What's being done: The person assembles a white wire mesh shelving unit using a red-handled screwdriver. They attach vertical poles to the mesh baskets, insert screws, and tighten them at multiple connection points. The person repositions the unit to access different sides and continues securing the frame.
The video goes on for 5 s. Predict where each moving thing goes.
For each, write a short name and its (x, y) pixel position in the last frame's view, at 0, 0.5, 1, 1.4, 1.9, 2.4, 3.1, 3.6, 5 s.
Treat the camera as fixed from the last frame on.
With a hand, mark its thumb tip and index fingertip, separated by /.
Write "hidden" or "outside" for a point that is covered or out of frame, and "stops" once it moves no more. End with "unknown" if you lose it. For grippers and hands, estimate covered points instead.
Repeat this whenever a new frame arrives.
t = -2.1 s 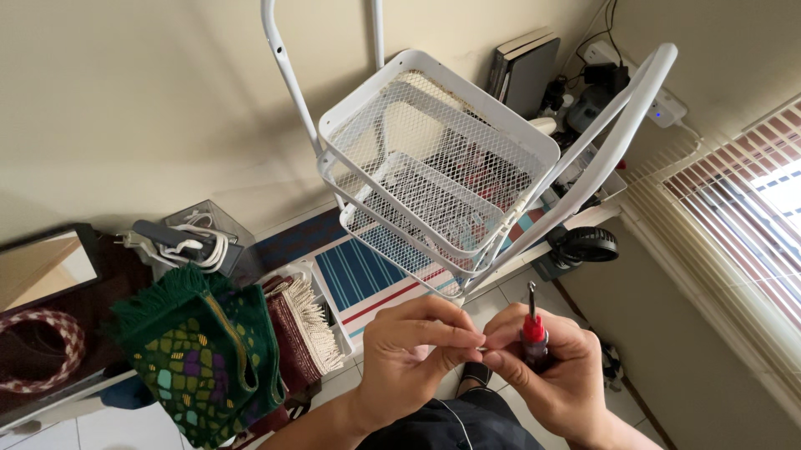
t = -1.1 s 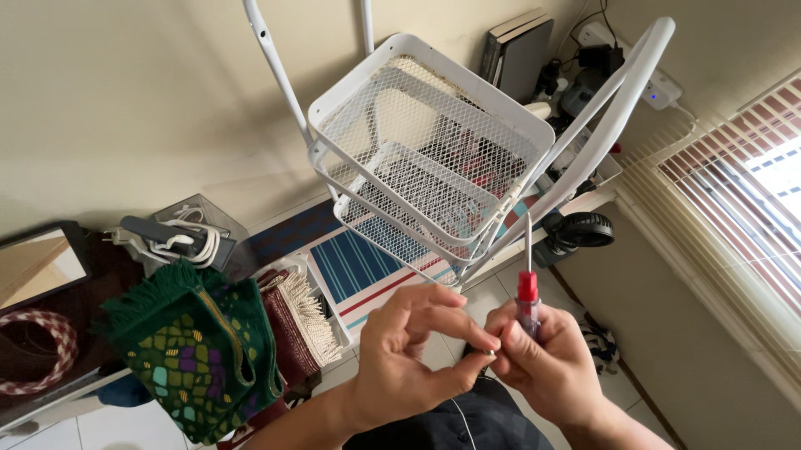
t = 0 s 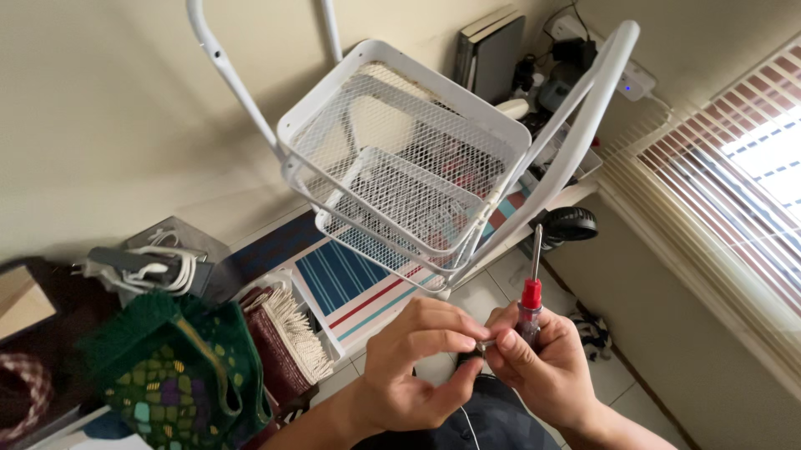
red-handled screwdriver: (531, 295) (592, 248) (496, 223) (496, 226) (497, 229) (498, 234) (498, 234) (498, 234) hidden
white mesh basket: (403, 145) (403, 145) (403, 145) (403, 145) (403, 145) (400, 166) (362, 121) (3, 400) (104, 245)
left hand: (476, 359)/(465, 343) (471, 306)/(465, 286) (429, 326)/(413, 320) (411, 323)/(389, 324) (376, 258)/(362, 262) (366, 250)/(362, 255) (349, 249)/(319, 218) outside (157, 345)/(122, 349)
right hand: (506, 335)/(496, 340) (559, 265)/(554, 264) (491, 227)/(494, 231) (482, 229)/(483, 227) (489, 231)/(486, 230) (490, 144)/(475, 159) (479, 120)/(467, 126) (551, 83)/(510, 87) (549, 132)/(546, 140)

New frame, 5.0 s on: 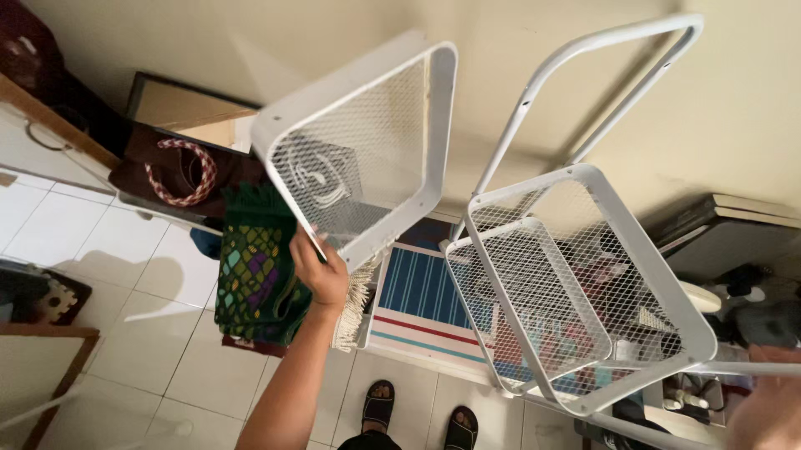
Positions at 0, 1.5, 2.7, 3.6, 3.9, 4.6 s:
red-handled screwdriver: hidden hidden hidden hidden (622, 433) outside
white mesh basket: (360, 153) (398, 150) (398, 180) stops
left hand: (320, 238)/(303, 221) (332, 128)/(327, 114) (482, 280)/(468, 248) (541, 419)/(542, 401) (605, 432)/(607, 405) (593, 426)/(589, 411)
right hand: (766, 396)/(752, 399) (457, 170)/(482, 161) (460, 437)/(456, 426) (572, 396)/(574, 388) (589, 443)/(592, 449) outside

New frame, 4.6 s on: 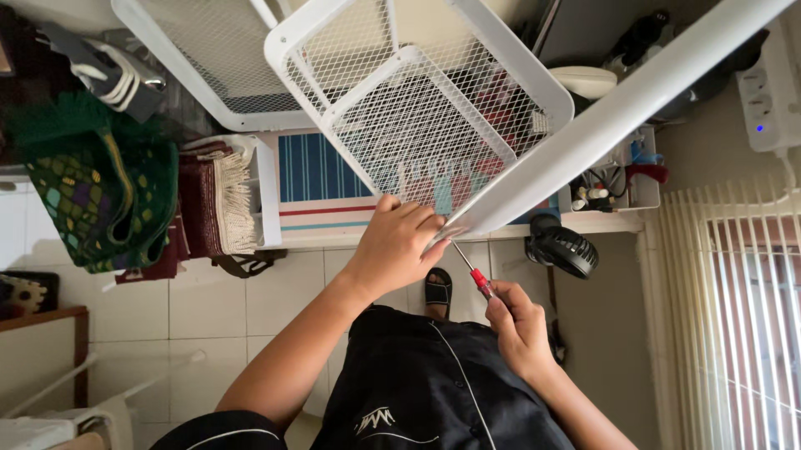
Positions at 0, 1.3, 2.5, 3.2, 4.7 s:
white mesh shelving unit: (419, 100) (415, 96) (407, 94) (410, 89) (411, 83)
left hand: (448, 242)/(441, 229) (444, 235)/(434, 227) (446, 240)/(433, 229) (446, 242)/(436, 229) (437, 242)/(421, 223)
right hand: (494, 300)/(487, 291) (491, 281)/(481, 282) (497, 279)/(497, 275) (487, 291)/(504, 286) (492, 289)/(492, 291)

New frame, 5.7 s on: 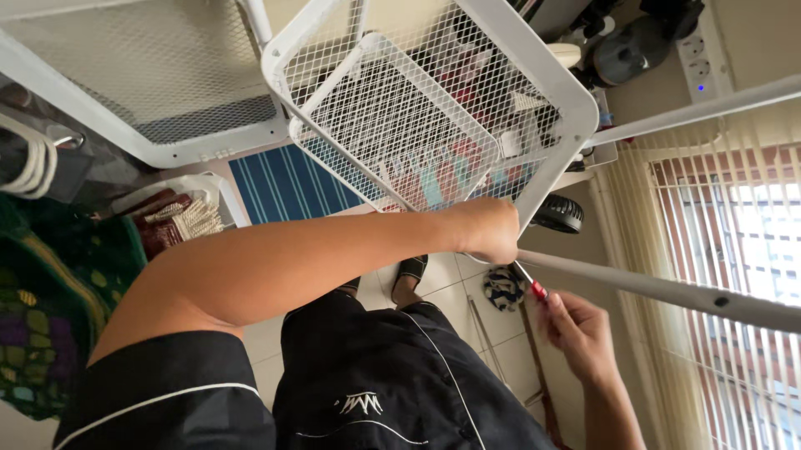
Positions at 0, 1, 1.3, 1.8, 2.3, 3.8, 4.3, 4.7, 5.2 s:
red-handled screwdriver: (538, 290) (565, 326) (567, 323) (565, 324) hidden (526, 302) (522, 313) (529, 317) (543, 317)
white mesh shelving unit: (428, 106) (433, 111) (439, 113) (442, 112) (436, 105) (476, 130) (452, 109) (441, 111) (501, 113)
left hand: (496, 248)/(493, 242) (431, 220)/(410, 158) (437, 225)/(420, 165) (436, 220)/(415, 169) (486, 263)/(498, 252) (490, 270)/(486, 260) (477, 252)/(467, 254) (472, 257)/(451, 260) (490, 221)/(487, 217)
right hand: (555, 299)/(534, 299) (584, 321)/(563, 323) (570, 332)/(570, 323) (563, 329)/(573, 312) (555, 315)/(559, 308) (533, 315)/(542, 307) (528, 317)/(515, 318) (526, 326)/(528, 317) (532, 325)/(533, 302)

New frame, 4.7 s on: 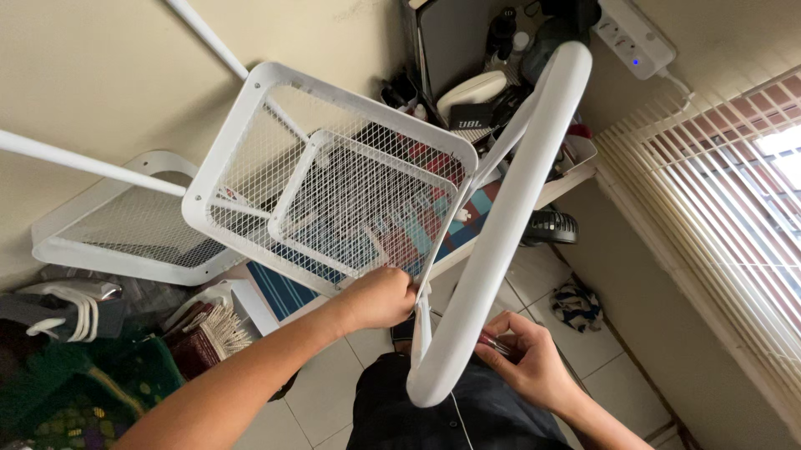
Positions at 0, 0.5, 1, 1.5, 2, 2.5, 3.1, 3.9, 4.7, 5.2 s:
red-handled screwdriver: (486, 339) (495, 336) (502, 348) (479, 316) (473, 325) (457, 333) (470, 326) (502, 348) (433, 395) (406, 419)
small silver screw with nut: hidden hidden hidden hidden hidden hidden hidden (462, 322) (383, 372) (366, 363)
left hand: (414, 298)/(397, 307) (355, 279)/(357, 275) (344, 291)/(361, 272) (340, 287)/(359, 269) (338, 288)/(357, 272) (339, 285)/(358, 270) (335, 287)/(356, 272) (343, 295)/(352, 288) (375, 377)/(371, 367) (354, 374)/(354, 360)
right hand: (483, 350)/(485, 339) (487, 347)/(480, 324) (487, 348)/(488, 334) (447, 309)/(451, 309) (441, 310)/(451, 305) (435, 312)/(444, 312) (440, 309)/(445, 307) (467, 337)/(469, 331) (388, 385)/(385, 379) (367, 374)/(368, 374)

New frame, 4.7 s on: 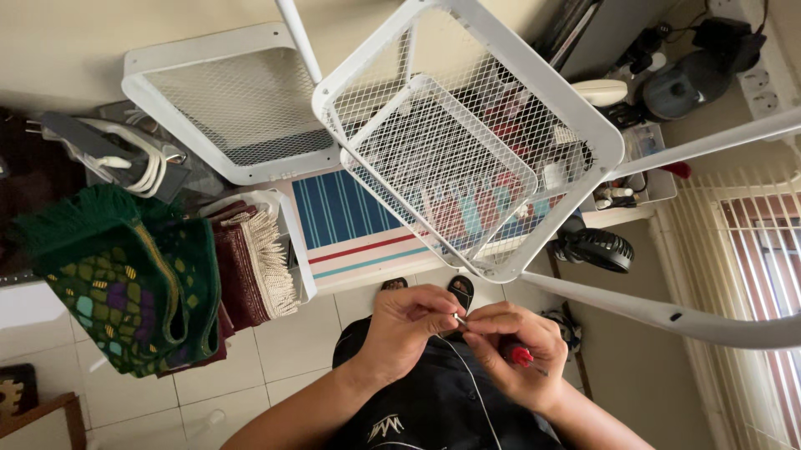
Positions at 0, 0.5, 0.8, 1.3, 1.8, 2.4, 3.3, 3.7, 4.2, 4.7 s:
red-handled screwdriver: (519, 355) (508, 366) (505, 292) (559, 246) (599, 229) (478, 316) (565, 239) (592, 214) (621, 225) (619, 225)
small silver screw with nut: (459, 320) (460, 306) (458, 314) (528, 286) (572, 318) (435, 313) hidden hidden hidden hidden
left hand: (451, 322)/(450, 312) (449, 310)/(451, 297) (451, 312)/(466, 306) (529, 306)/(527, 243) (559, 327)/(549, 227) (431, 315)/(439, 280) (510, 318)/(513, 312) (584, 322)/(591, 312) (616, 195)/(605, 157) (591, 195)/(587, 188)
right hand: (469, 333)/(473, 326) (471, 314)/(482, 313) (477, 310)/(459, 308) (542, 284)/(513, 289) (569, 294)/(541, 302) (443, 321)/(444, 314) (527, 212)/(525, 211) (592, 222)/(585, 218) (622, 240)/(626, 216) (620, 240)/(622, 216)

